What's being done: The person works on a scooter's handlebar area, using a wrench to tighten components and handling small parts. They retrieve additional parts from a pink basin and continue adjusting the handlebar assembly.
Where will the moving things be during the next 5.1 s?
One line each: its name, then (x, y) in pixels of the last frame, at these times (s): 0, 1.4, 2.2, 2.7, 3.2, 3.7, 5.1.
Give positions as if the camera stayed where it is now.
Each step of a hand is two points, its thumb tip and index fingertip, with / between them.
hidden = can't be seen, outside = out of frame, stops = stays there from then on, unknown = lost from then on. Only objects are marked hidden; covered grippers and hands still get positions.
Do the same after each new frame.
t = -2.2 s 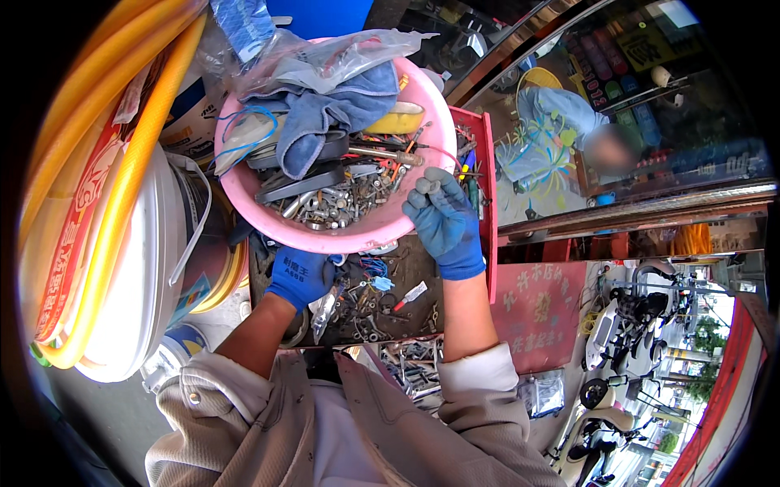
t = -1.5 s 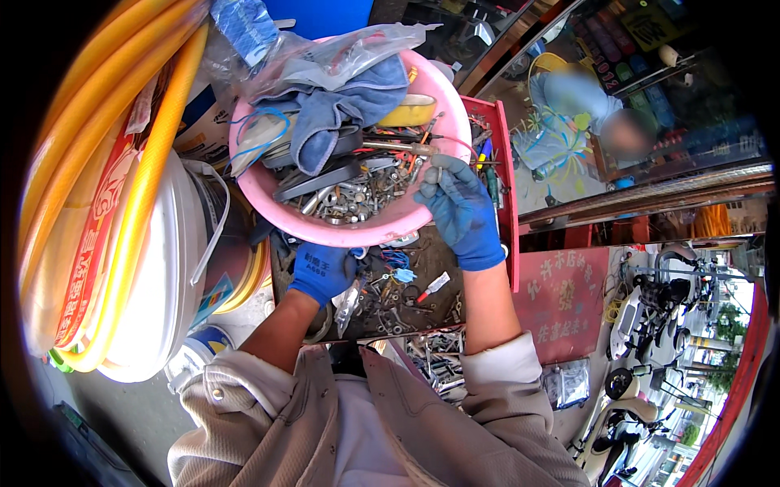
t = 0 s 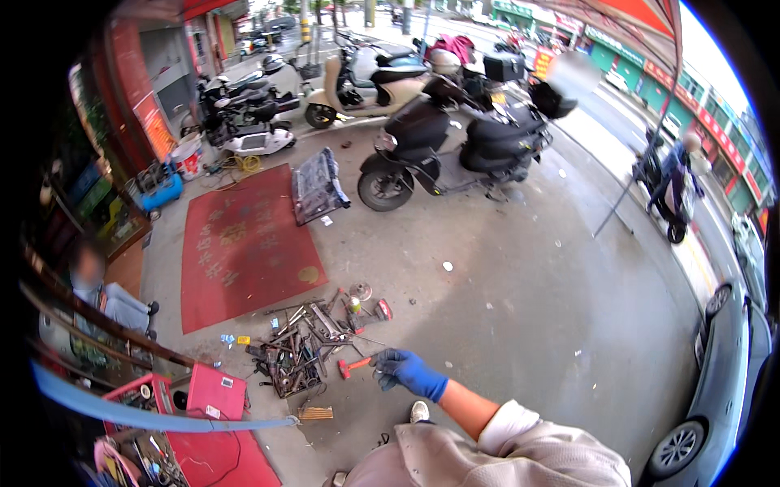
black rear-view mirror with stem: hidden (532, 111) (532, 111) (532, 110) (489, 66) (470, 58) (470, 70)
silver metal clamp bracket: hidden (532, 117) (532, 117) (532, 120) (498, 87) (481, 88) (452, 89)
small metal nut: hidden hidden hidden (493, 111) (502, 92) hidden hidden
left hand: (211, 464)/(199, 466) (508, 148)/(508, 152) (488, 114)/(487, 114) (492, 110)/(491, 111) (502, 90)/(499, 91) (488, 94)/(484, 93) (458, 88)/(452, 88)
right hand: (378, 362)/(371, 362) (509, 150)/(508, 150) (533, 123)/(540, 122) (529, 115)/(531, 119) (499, 86)/(497, 84) (481, 87)/(480, 79) (460, 83)/(458, 81)

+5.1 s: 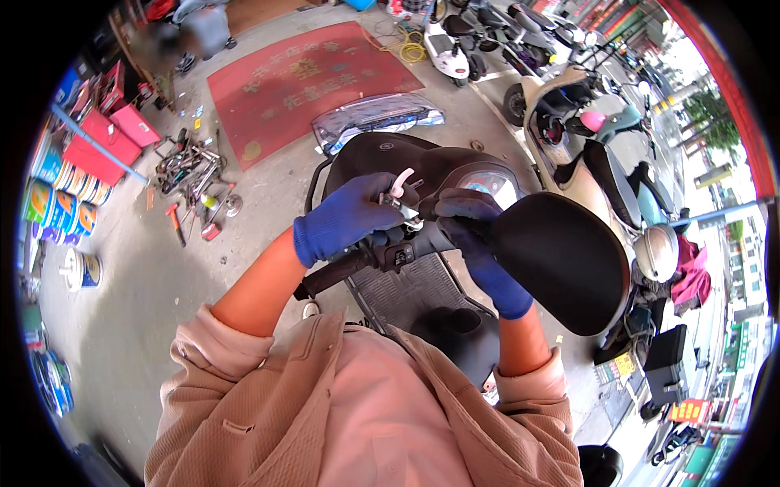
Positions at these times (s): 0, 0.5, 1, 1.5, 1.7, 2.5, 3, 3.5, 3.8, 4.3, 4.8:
black rear-view mirror with stem: (558, 259) (529, 346) (554, 319) (570, 232) (504, 98) (556, 341) (577, 200) (521, 101) (513, 95) (543, 357) (566, 333)
silver metal clamp bracket: (403, 200) (421, 212) (425, 202) (456, 198) (453, 198) (440, 195) (443, 194) (456, 193) stops
left hand: (404, 217)/(414, 200) (409, 233)/(419, 216) (410, 200)/(424, 188) (434, 201)/(434, 186) (436, 205)/(435, 189) (423, 199)/(429, 188) (424, 200)/(428, 183) (434, 202)/(440, 182) stops
right hand: (449, 222)/(446, 211) (448, 257)/(446, 244) (448, 238)/(439, 223) (446, 231)/(444, 218) (447, 201)/(450, 199) (454, 245)/(448, 229) (480, 215)/(478, 202) (461, 185)/(466, 197) (446, 199)/(447, 199) (443, 243)/(431, 231) (465, 242)/(457, 228)

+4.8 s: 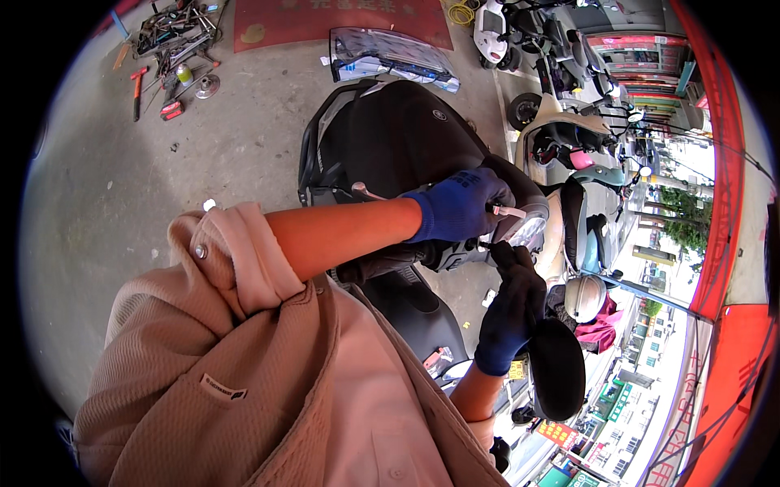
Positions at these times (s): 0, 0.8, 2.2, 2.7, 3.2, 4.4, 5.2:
black rear-view mirror with stem: (556, 369) (592, 261) (583, 146) (602, 193) (599, 213) (573, 321) (576, 327)
right hand: (521, 278)/(518, 262) (537, 247)/(524, 240) (517, 219)/(522, 202) (532, 231)/(542, 217) (540, 233)/(543, 229) (516, 263)/(539, 249) (533, 279)/(544, 263)

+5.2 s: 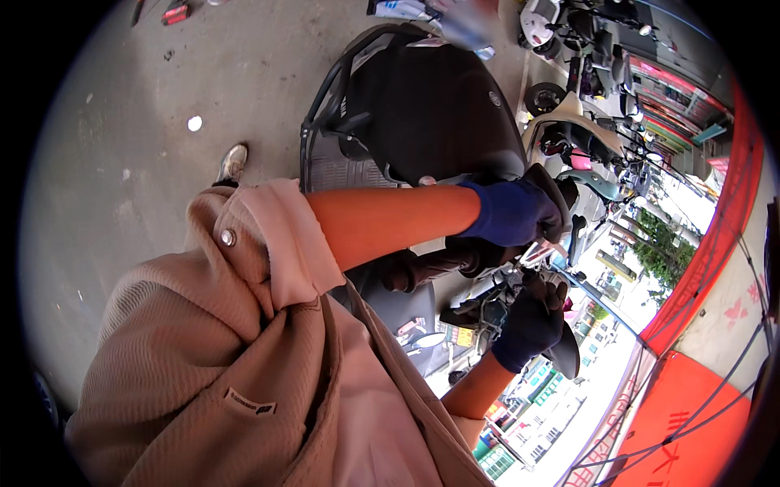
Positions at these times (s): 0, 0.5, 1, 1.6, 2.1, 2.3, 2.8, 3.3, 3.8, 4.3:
black rear-view mirror with stem: (564, 348) (568, 347) (570, 345) (578, 344) (544, 394) (541, 411) (568, 384) (579, 354) (571, 217) (589, 376)
silver metal clamp bracket: (542, 250) (551, 260) (528, 233) (520, 230) (520, 233) (521, 231) (516, 208) (507, 174) (482, 110) (483, 157)
silver metal clamp bracket: hidden hidden hidden hidden hidden hidden (408, 325) (408, 325) (408, 325) (446, 312)
left hand: (538, 239)/(549, 238) (540, 260)/(555, 241) (520, 251)/(551, 233) (518, 248)/(549, 228) (519, 251)/(545, 232) (523, 254)/(548, 230) (527, 245)/(552, 226) (519, 200)/(527, 193) (465, 116)/(466, 90) (463, 307)/(477, 292)
right hand: (539, 293)/(552, 282) (555, 301)/(559, 283) (551, 297)/(560, 280) (525, 276)/(540, 272) (527, 306)/(541, 296) (533, 310)/(534, 292) (511, 268)/(533, 260) (466, 284)/(494, 286) (405, 331)/(407, 333) (446, 307)/(443, 302)

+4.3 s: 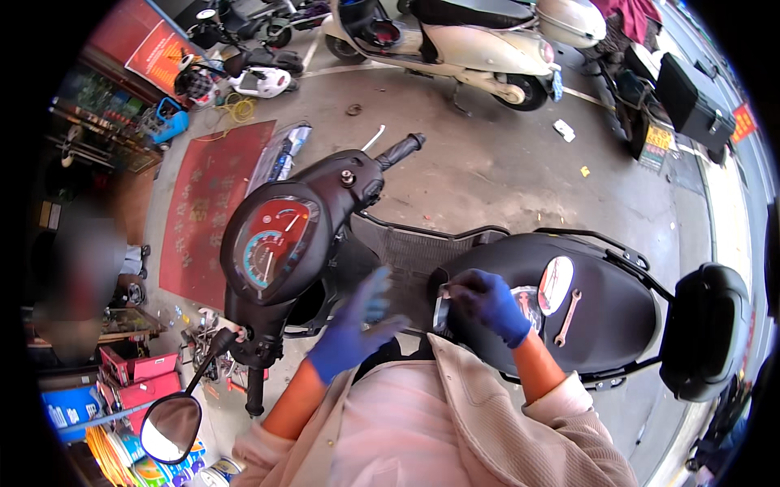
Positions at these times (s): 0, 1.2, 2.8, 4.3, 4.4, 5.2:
black rear-view mirror with stem: (556, 284) (552, 280) (549, 285) (453, 135) (451, 132) (290, 63)
silver metal clamp bracket: (441, 308) (349, 157) (345, 155) hidden hidden hidden
left hand: (392, 317)/(388, 283) (345, 147)/(341, 134) (340, 147)/(337, 138) (358, 138)/(357, 131) stops
right hand: (455, 291)/(453, 290) (549, 310)/(549, 311) (543, 318)/(551, 309) (392, 138)/(387, 129) (391, 137)/(385, 129) (340, 121)/(342, 112)

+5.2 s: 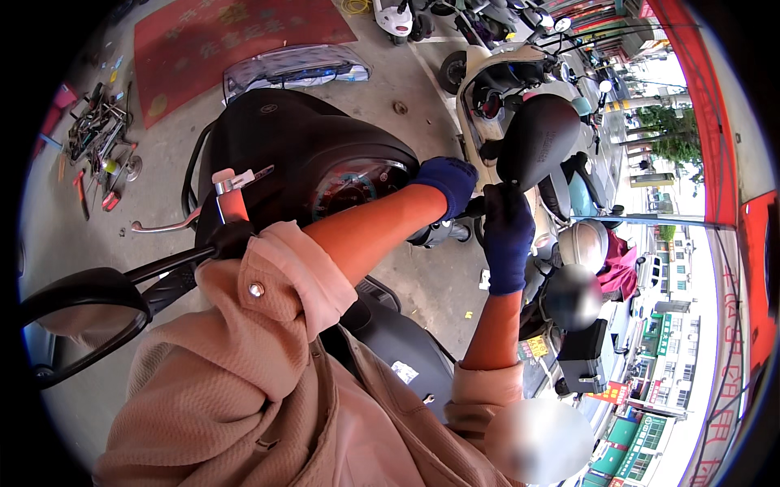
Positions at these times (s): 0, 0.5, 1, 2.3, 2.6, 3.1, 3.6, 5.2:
black rear-view mirror with stem: (537, 139) (542, 147) (542, 189) (501, 301) (532, 168) (518, 140) (530, 124) (496, 112)
silver metal clamp bracket: hidden hidden hidden (475, 196) hidden hidden hidden (430, 203)
left hand: (464, 194)/(465, 187) (462, 192)/(468, 184) (461, 189)/(463, 185) (463, 194)/(460, 186) (464, 192)/(468, 177) (469, 199)/(468, 180) (468, 189)/(468, 180) (454, 184)/(458, 170)
right hand: (489, 194)/(494, 188) (492, 183)/(484, 191) (498, 191)/(486, 196) (470, 238)/(470, 226) (475, 213)/(481, 205) (474, 204)/(476, 201) (478, 187)/(474, 194) (464, 161)/(474, 154)

